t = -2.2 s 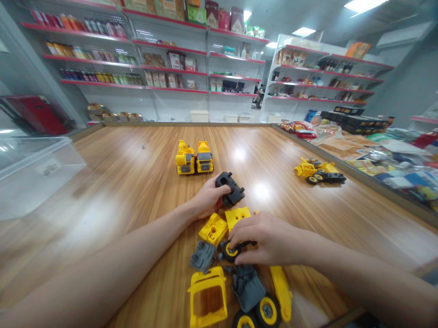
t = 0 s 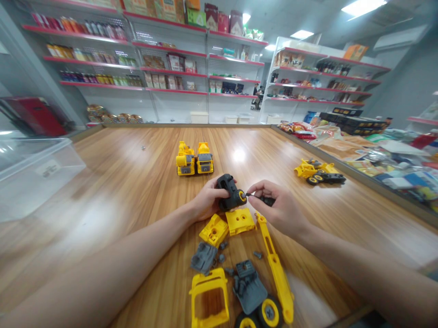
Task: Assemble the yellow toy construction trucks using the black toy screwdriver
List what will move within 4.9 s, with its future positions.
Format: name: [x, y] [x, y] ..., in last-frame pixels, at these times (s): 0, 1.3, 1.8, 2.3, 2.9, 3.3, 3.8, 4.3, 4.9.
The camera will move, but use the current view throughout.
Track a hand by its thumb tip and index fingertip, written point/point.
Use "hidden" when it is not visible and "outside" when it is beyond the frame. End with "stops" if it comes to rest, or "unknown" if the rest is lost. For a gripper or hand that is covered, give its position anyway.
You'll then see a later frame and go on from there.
black toy truck chassis: [229, 191] [233, 183] [233, 183] [233, 183] [232, 182] [231, 182] [232, 184] stops
left hand: [232, 196]/[235, 181] [240, 196]/[241, 183] [241, 197]/[240, 183] [242, 197]/[240, 184] [241, 194]/[237, 187] [241, 194]/[237, 187] [242, 196]/[238, 188] stops
right hand: [250, 198]/[249, 195] [248, 203]/[247, 202] [247, 202]/[245, 203] [247, 201]/[245, 206] [249, 201]/[246, 203] [248, 201]/[247, 205] [248, 200]/[247, 209] stops

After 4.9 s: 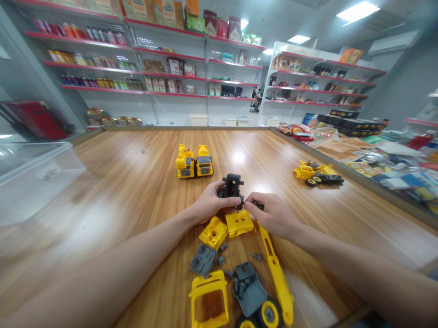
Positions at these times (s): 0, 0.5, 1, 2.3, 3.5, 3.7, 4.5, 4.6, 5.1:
black and yellow toy wheel: [240, 203] [238, 203] [239, 204] [238, 205] [243, 198] [243, 199] [243, 200] [242, 200] [239, 193]
left hand: [241, 200]/[240, 188] [236, 188]/[238, 187] [237, 189]/[238, 187] [236, 188]/[238, 191] [245, 206]/[241, 183] [243, 206]/[241, 184] [243, 208]/[240, 185] [242, 207]/[240, 185] [235, 190]/[232, 186]
right hand: [246, 203]/[247, 213] [246, 204]/[247, 212] [246, 207]/[246, 208] [246, 207]/[246, 210] [249, 202]/[247, 204] [248, 201]/[246, 205] [245, 200]/[248, 206] [245, 200]/[248, 206] [247, 198]/[247, 190]

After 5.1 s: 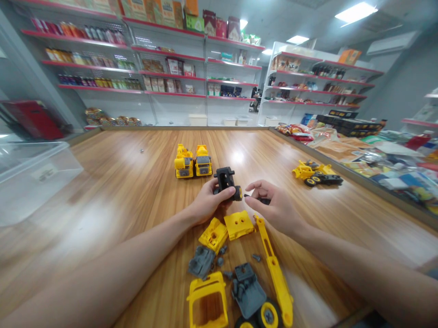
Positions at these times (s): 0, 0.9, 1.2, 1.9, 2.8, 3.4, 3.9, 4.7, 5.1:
black toy truck chassis: [225, 182] [230, 187] [231, 187] [225, 185] [225, 188] [225, 188] [225, 187] [231, 199] [231, 201]
black toy screwdriver: [261, 200] [257, 207] [260, 206] [248, 245] [258, 256] hidden hidden [264, 199] [263, 200]
black and yellow toy wheel: [238, 193] [240, 200] [240, 200] [234, 196] [234, 198] [234, 198] [234, 197] [234, 216] [233, 218]
black and yellow toy wheel: [269, 315] [269, 315] [269, 315] [269, 315] [269, 315] [265, 321] [251, 282] [249, 194] [246, 197]
gray toy tray piece: [251, 298] [251, 298] [251, 298] [251, 298] [251, 298] [247, 301] [233, 280] [245, 293] [245, 293]
small gray toy bracket: [244, 272] [244, 272] [244, 272] [244, 272] [244, 274] [241, 272] [228, 255] stops
left hand: [234, 190]/[231, 186] [234, 188]/[235, 193] [233, 186]/[233, 192] [228, 180]/[227, 186] [227, 179]/[228, 187] [227, 179]/[228, 187] [227, 180]/[228, 186] [236, 191]/[241, 185] [237, 195]/[243, 187]
right hand: [246, 199]/[246, 191] [242, 210]/[240, 194] [241, 207]/[244, 205] [241, 254]/[231, 252] [260, 267]/[253, 271] outside/[269, 291] [256, 309]/[248, 280] [247, 203]/[248, 187] [245, 206]/[248, 195]

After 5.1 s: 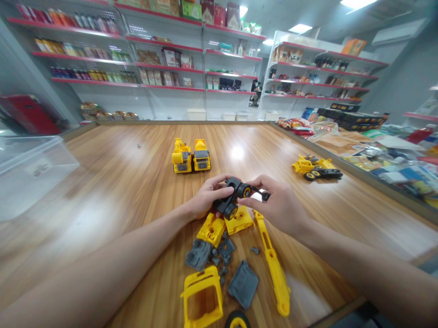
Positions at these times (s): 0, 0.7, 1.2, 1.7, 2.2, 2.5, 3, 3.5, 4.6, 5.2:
black and yellow toy wheel: [231, 212] [231, 217] [223, 206] [225, 201] [235, 211] [236, 207] [236, 204] [232, 208] stops
gray toy cab interior: [198, 254] [196, 260] [193, 264] stops
left hand: [235, 189]/[241, 181] [239, 194]/[246, 186] [234, 189]/[246, 188] [232, 184]/[242, 186] [240, 194]/[241, 182] [240, 194]/[240, 177] [238, 190]/[241, 177] [241, 195]/[239, 188] stops
right hand: [243, 200]/[247, 189] [241, 202]/[258, 197] [240, 201]/[252, 199] [253, 194]/[258, 207] [251, 194]/[256, 206] [250, 193]/[253, 198] [250, 191]/[254, 200] [249, 194]/[251, 198] [247, 194]/[249, 202] [247, 194]/[251, 206]

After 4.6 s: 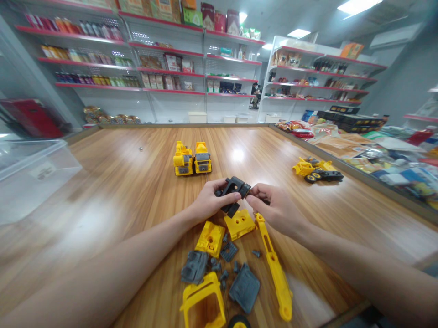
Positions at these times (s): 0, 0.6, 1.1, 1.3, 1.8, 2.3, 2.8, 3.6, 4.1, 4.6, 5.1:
black toy truck chassis: [232, 193] [232, 193] [232, 192] [232, 192] [232, 192] [231, 191] [232, 189] [224, 184] [230, 193] [231, 192] [221, 181]
black toy screwdriver: [263, 199] [262, 199] [262, 199] [262, 199] [261, 206] [262, 205] [263, 192] [261, 195] [261, 195] [261, 195] [255, 209]
black and yellow toy wheel: [233, 210] [233, 211] [234, 210] [234, 210] [234, 209] [235, 208] [238, 204] [228, 198] [233, 208] [233, 208] [230, 191]
black and yellow toy wheel: [245, 191] [245, 192] [246, 192] [246, 192] [246, 191] [245, 190] [245, 184] [235, 178] [245, 191] [245, 191] [232, 171]
left hand: [241, 196]/[240, 191] [241, 197]/[239, 191] [241, 197]/[239, 193] [241, 197]/[239, 193] [240, 196]/[239, 190] [242, 198]/[240, 186] [238, 192]/[238, 181] [225, 178]/[233, 184] [235, 190]/[238, 193] [234, 191]/[238, 195] [218, 173]/[226, 175]
right hand: [248, 196]/[250, 205] [248, 196]/[252, 209] [249, 197]/[255, 212] [250, 197]/[251, 211] [249, 194]/[248, 207] [249, 193]/[249, 205] [248, 192]/[245, 180] [244, 195]/[243, 187] [244, 196]/[246, 192] [245, 195]/[244, 195] [242, 214]/[242, 223]

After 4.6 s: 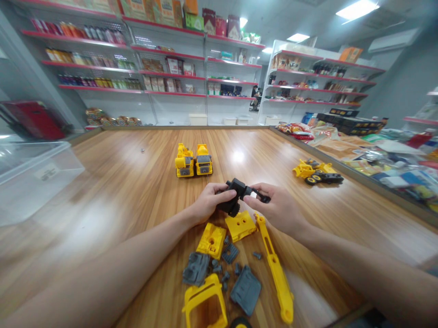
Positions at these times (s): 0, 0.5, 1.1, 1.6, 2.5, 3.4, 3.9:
black toy truck chassis: [232, 194] [222, 182] [225, 181] [222, 183] [232, 199] [230, 199] [217, 182]
black toy screwdriver: [262, 197] [256, 211] [258, 223] [261, 235] [262, 203] [265, 197] [254, 204]
black and yellow toy wheel: [235, 210] [231, 192] [235, 190] hidden hidden hidden hidden
black and yellow toy wheel: [246, 193] [233, 173] [228, 173] hidden hidden hidden hidden
black and yellow toy wheel: [241, 324] [241, 324] [245, 319] [238, 245] [245, 195] [241, 193] [225, 172]
small gray toy screw: hidden hidden hidden [238, 245] [245, 195] [227, 208] [227, 208]
left hand: [236, 193]/[239, 197] [219, 175]/[227, 177] [221, 176]/[229, 176] [220, 173]/[233, 177] [234, 186]/[244, 192] [234, 189]/[240, 196] [219, 172]/[227, 182]
right hand: [246, 197]/[245, 197] [243, 216]/[243, 225] outside [248, 266]/[234, 240] [245, 204]/[245, 187] [253, 196]/[254, 202] [246, 204]/[241, 206]

